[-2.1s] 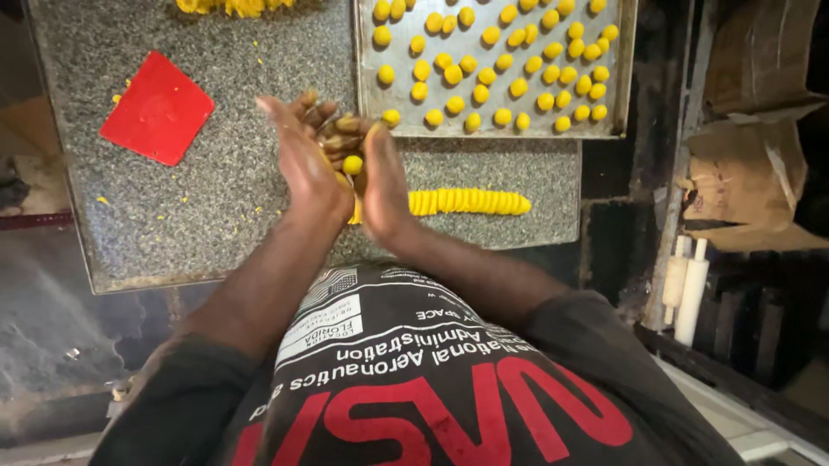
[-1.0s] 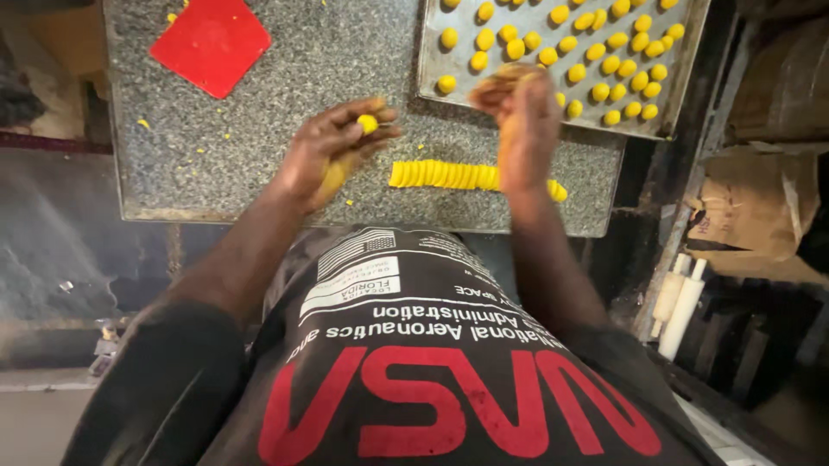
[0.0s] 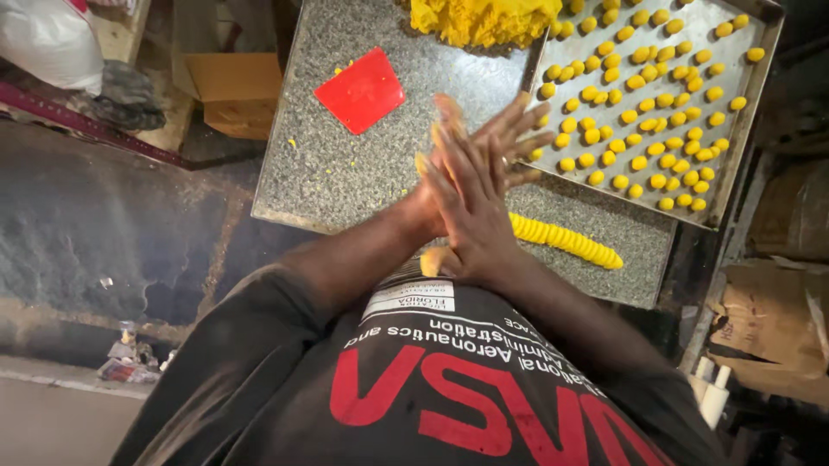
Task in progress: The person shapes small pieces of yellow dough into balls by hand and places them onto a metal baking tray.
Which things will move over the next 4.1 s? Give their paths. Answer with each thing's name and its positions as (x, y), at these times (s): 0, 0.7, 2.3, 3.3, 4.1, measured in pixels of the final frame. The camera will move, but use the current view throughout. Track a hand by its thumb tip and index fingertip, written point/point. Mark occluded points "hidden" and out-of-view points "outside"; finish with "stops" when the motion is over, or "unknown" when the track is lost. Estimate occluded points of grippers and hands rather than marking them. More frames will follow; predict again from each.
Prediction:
left hand: (455, 119)/(520, 94) (433, 120)/(507, 121) (420, 217)/(426, 197) (433, 127)/(515, 121) (429, 109)/(499, 113)
right hand: (436, 211)/(443, 142) (459, 204)/(476, 124) (660, 80)/(626, 68) (425, 235)/(430, 148) (444, 173)/(469, 102)

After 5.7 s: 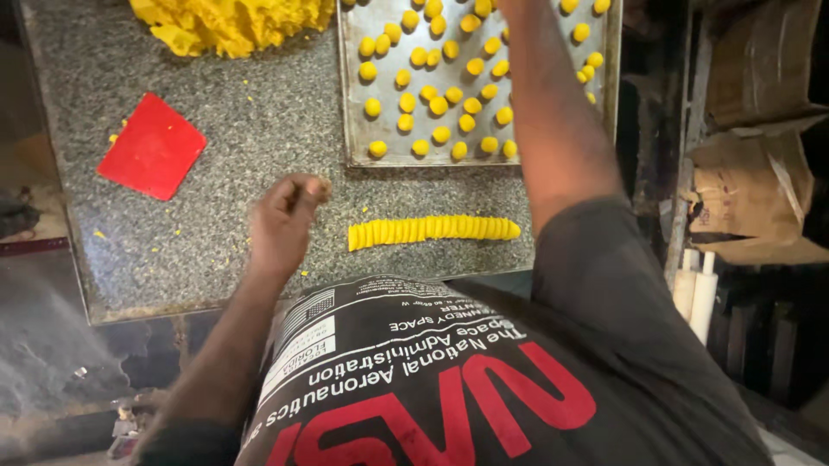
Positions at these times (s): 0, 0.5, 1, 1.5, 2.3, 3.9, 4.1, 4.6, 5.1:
small yellow dough piece: (352, 238) (342, 226) (335, 208) (334, 216) (332, 234) hidden hidden hidden hidden
small yellow dough piece: hidden hidden hidden hidden hidden (335, 231) (312, 199) hidden hidden
left hand: (316, 186)/(322, 186) (344, 256)/(339, 218) (289, 195)/(346, 183) (248, 197)/(345, 144) (233, 171)/(343, 133) (334, 246)/(332, 221) (308, 206)/(316, 190) (248, 168)/(331, 121) (233, 171)/(322, 99)

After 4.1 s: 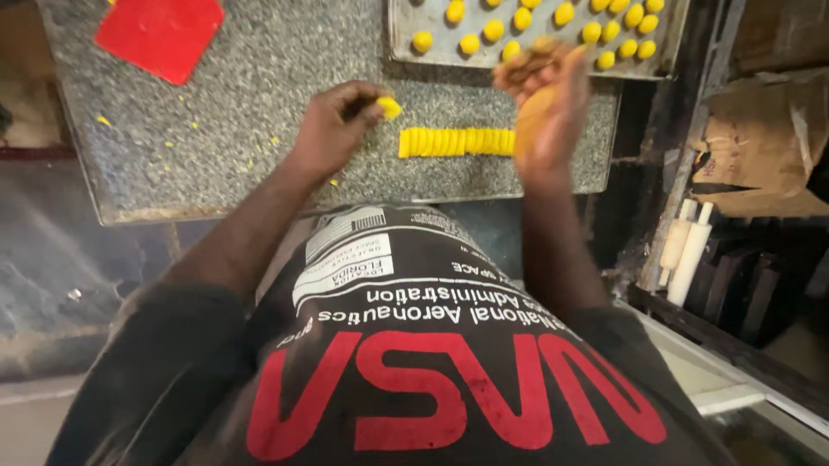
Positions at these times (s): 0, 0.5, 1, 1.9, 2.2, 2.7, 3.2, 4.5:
small yellow dough piece: (389, 107) hidden hidden hidden (376, 87) hidden hidden hidden
left hand: (386, 113)/(393, 100) (367, 41)/(452, 11) (357, 38)/outside (391, 36)/(472, 33) (278, 11)/(337, 7) (395, 165)/(392, 124) (396, 176)/(403, 131) (336, 54)/(441, 25)
right hand: (588, 59)/(539, 49) (367, 176)/(351, 71) (376, 150)/(355, 10) (423, 110)/(421, 4) (401, 66)/(367, 51) unknown

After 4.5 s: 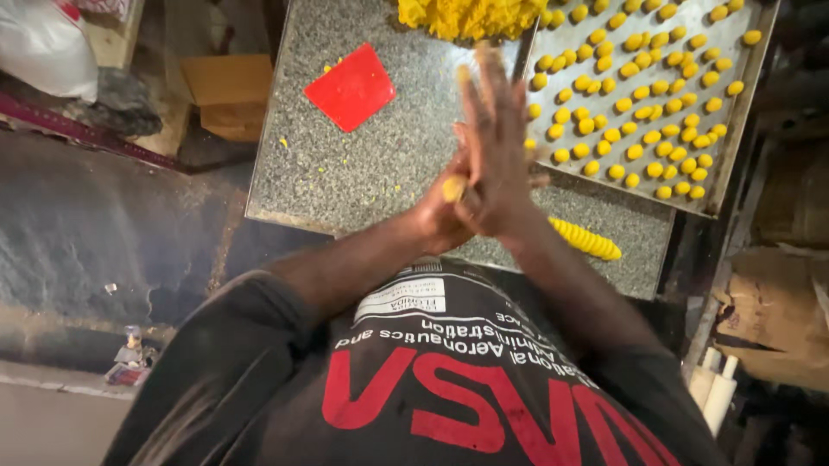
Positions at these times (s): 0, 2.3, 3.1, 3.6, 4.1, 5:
small yellow dough piece: hidden (448, 215) (444, 215) (441, 216) (449, 196) (461, 164)
left hand: (441, 128)/(518, 123) (442, 226)/(449, 205) (424, 148)/(489, 116) (400, 128)/(474, 118) (423, 124)/(493, 123) (406, 85)/(465, 92)

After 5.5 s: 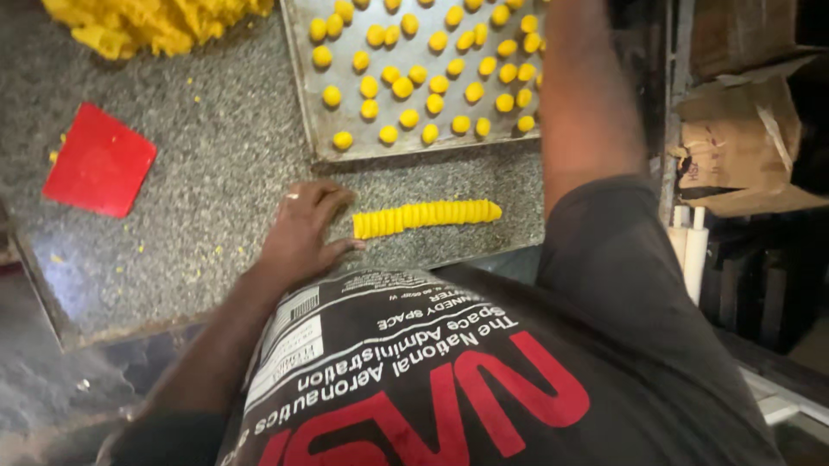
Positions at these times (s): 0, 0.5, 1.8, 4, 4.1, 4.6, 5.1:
small yellow dough piece: (358, 227) (350, 204) hidden hidden hidden hidden hidden
small yellow dough piece: hidden (322, 244) (322, 244) (337, 180) (311, 172) hidden hidden
left hand: (362, 244)/(350, 196) (342, 216)/(339, 201) (186, 187)/(287, 87) (331, 191)/(331, 176) (303, 177)/(320, 163) (233, 246)/(230, 169) (169, 169)/(264, 91)

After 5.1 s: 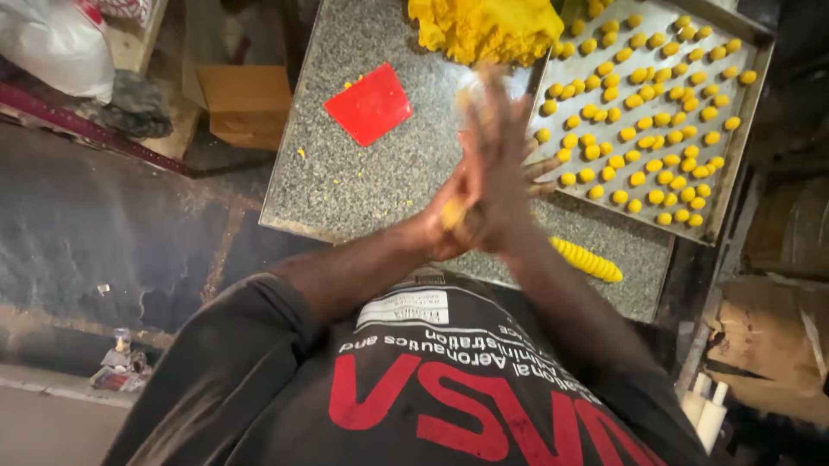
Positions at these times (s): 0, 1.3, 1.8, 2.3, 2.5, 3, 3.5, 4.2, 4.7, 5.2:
small yellow dough piece: (507, 233) (507, 233) (507, 233) (485, 233) (473, 199) hidden hidden (416, 185) (398, 182) (413, 179)
left hand: (443, 135)/(515, 118) (426, 108)/(463, 116) (474, 252)/(475, 216) (469, 243)/(478, 224) (473, 211)/(484, 199) (428, 140)/(501, 130) (440, 150)/(499, 142) (403, 151)/(437, 161) (378, 141)/(422, 151) (408, 125)/(453, 129)
right hand: (447, 200)/(464, 119) (511, 158)/(479, 141) unknown

